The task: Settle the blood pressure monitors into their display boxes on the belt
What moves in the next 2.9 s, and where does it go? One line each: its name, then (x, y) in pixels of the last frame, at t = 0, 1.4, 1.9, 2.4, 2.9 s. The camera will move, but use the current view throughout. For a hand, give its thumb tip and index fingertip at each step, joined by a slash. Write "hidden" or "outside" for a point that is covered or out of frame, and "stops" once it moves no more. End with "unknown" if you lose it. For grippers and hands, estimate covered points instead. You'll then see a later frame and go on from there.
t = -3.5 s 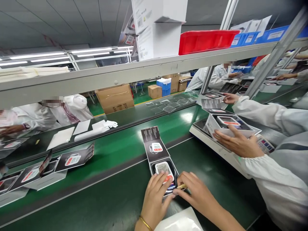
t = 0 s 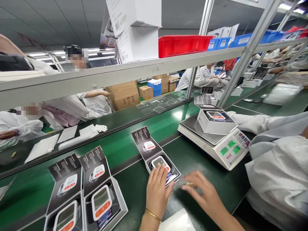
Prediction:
yellow-handled hand tool: (190, 185) hidden hidden (181, 179) (169, 195)
open blood pressure monitor box: (161, 168) (118, 191) stops
open blood pressure monitor box: (216, 119) (216, 119) (216, 119) (151, 166) (147, 169)
right hand: (182, 185)/(180, 182) (175, 164)/(171, 166) (186, 167)/(179, 172) (172, 181)/(179, 181) (164, 196)/(160, 186)

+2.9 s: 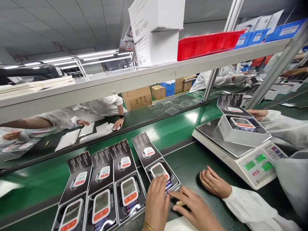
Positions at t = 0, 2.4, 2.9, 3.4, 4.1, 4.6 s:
yellow-handled hand tool: (180, 203) hidden hidden (196, 176) (191, 189) outside
open blood pressure monitor box: (160, 175) (106, 209) stops
open blood pressure monitor box: (242, 127) (242, 127) (242, 127) (242, 127) (170, 168) (138, 184)
left hand: (165, 191)/(168, 177) (60, 222)/(55, 224) outside (169, 195)/(158, 172) (175, 184)/(177, 174) (143, 214)/(146, 197)

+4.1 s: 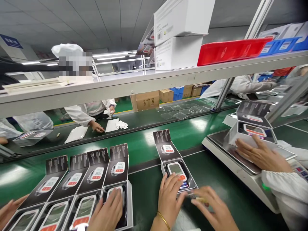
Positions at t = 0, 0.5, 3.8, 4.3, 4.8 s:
yellow-handled hand tool: (200, 200) outside hidden hidden outside
open blood pressure monitor box: (177, 175) (145, 185) hidden (120, 194) (120, 194)
left hand: (182, 191)/(184, 182) (146, 218)/(151, 201) (7, 211)/(28, 171) unknown
right hand: (191, 199)/(189, 194) outside unknown

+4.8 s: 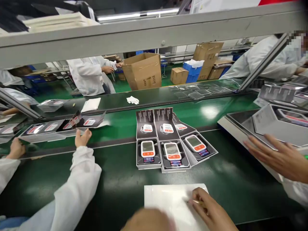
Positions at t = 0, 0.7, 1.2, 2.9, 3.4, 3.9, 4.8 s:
yellow-handled hand tool: (195, 202) (207, 187) (235, 175) (171, 184) (226, 176) (204, 163) (185, 180)
open blood pressure monitor box: (172, 153) (172, 153) (155, 153) (136, 154) (136, 154) (136, 154) hidden
open blood pressure monitor box: (196, 145) (196, 145) (178, 145) (159, 148) (159, 148) (159, 148) hidden
open blood pressure monitor box: (284, 122) (284, 122) (284, 122) (284, 122) (197, 140) (200, 135) (106, 144)
open blood pressure monitor box: hidden hidden hidden outside outside outside (163, 148)
left hand: (103, 133)/(101, 123) (144, 171)/(148, 173) (141, 166)/(148, 157) (125, 168)/(124, 153) (168, 157)/(178, 150) (173, 164)/(175, 150) (158, 165)/(162, 154)
right hand: (191, 199)/(194, 203) (197, 186)/(202, 191) (223, 170)/(229, 176) (170, 183)/(170, 183) (216, 173)/(220, 177) (198, 163)/(203, 164) (179, 179)/(177, 162)

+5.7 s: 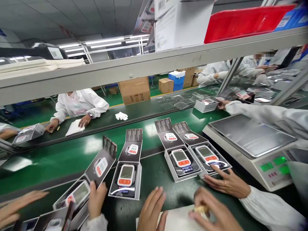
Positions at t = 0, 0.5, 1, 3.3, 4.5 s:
yellow-handled hand tool: (200, 210) (181, 180) (173, 187) (165, 197) hidden
open blood pressure monitor box: (181, 159) (154, 167) (154, 168) (58, 205) hidden
open blood pressure monitor box: (206, 105) (206, 105) (206, 105) (147, 169) (126, 176)
left hand: (163, 211)/(166, 195) (173, 195)/(163, 170) (159, 186)/(159, 175) (119, 227)/(111, 210) (174, 211)/(166, 185)
right hand: (189, 209)/(197, 213) (176, 182)/(181, 181) (166, 188)/(166, 185) (162, 197)/(156, 182) unknown

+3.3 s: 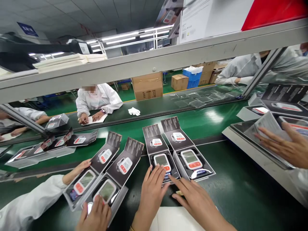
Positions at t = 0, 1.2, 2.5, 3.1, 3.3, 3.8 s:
yellow-handled hand tool: (179, 193) hidden (181, 226) (199, 208) (186, 188) (176, 197)
open blood pressure monitor box: (162, 164) (140, 167) (140, 167) (140, 167) hidden hidden
open blood pressure monitor box: (192, 160) (192, 160) (126, 175) (98, 185) hidden hidden
open blood pressure monitor box: (286, 128) (286, 128) (286, 128) (286, 128) (161, 168) (160, 166)
left hand: (133, 211)/(127, 195) (188, 208)/(180, 182) (141, 202)/(146, 189) (162, 215)/(164, 200) (169, 197)/(162, 177) (164, 185)/(167, 173)

